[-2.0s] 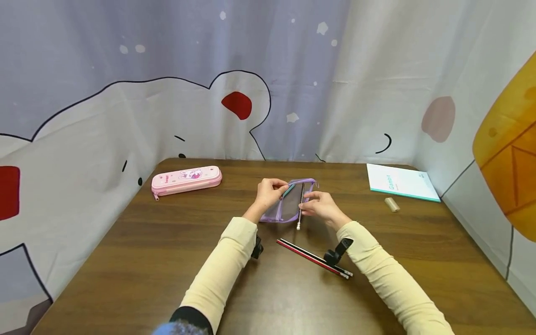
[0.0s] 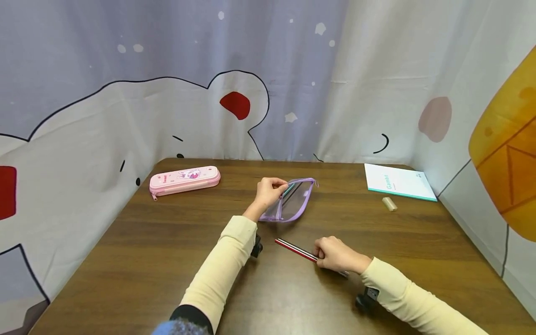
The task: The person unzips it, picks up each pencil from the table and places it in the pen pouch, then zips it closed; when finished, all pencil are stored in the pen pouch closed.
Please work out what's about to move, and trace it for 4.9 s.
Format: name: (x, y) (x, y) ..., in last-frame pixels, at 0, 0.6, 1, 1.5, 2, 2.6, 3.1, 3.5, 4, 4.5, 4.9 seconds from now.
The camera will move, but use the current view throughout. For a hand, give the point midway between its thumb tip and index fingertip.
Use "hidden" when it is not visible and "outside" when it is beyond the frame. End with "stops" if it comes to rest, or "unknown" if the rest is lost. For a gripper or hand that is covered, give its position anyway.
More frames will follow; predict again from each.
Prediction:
purple mesh pen pouch: (290, 202) (289, 201) (290, 202) (293, 204) (294, 204) (292, 204) (291, 202) (292, 204) (293, 206) (293, 207) (293, 213)
dark striped pencil: (312, 255) (328, 220) (309, 205) (297, 201) hidden hidden hidden hidden hidden hidden hidden
red pencil: (311, 258) (311, 258) (311, 258) (311, 258) (311, 258) (316, 259) (318, 247) (312, 213) (299, 206) (298, 205) (296, 213)
right hand: (316, 257) (322, 216) (306, 202) (294, 200) (299, 223) (322, 264) (321, 251) (309, 214) (295, 205) (295, 204) (329, 201)

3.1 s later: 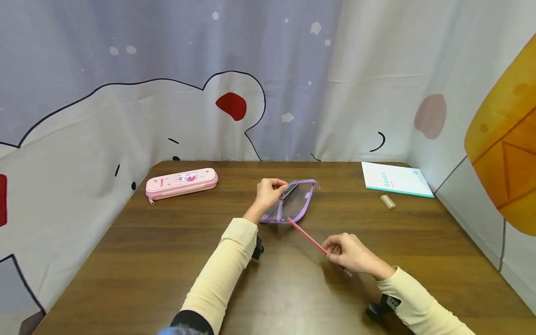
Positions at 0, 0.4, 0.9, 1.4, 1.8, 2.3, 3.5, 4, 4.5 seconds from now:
purple mesh pen pouch: (290, 202) (291, 204) (292, 206) (292, 208) (292, 213) (290, 214) (295, 207) (287, 205) (288, 203)
red pencil: (319, 247) (312, 213) (298, 206) (298, 205) (296, 214) (288, 216) (295, 213) hidden hidden
left hand: (285, 186) (286, 187) (291, 192) (289, 189) (286, 191) (286, 199) (261, 194) (323, 196) (327, 193)
right hand: (322, 251) (308, 214) (294, 206) (294, 204) (328, 201) (319, 207) (325, 196) (321, 199) (322, 201)

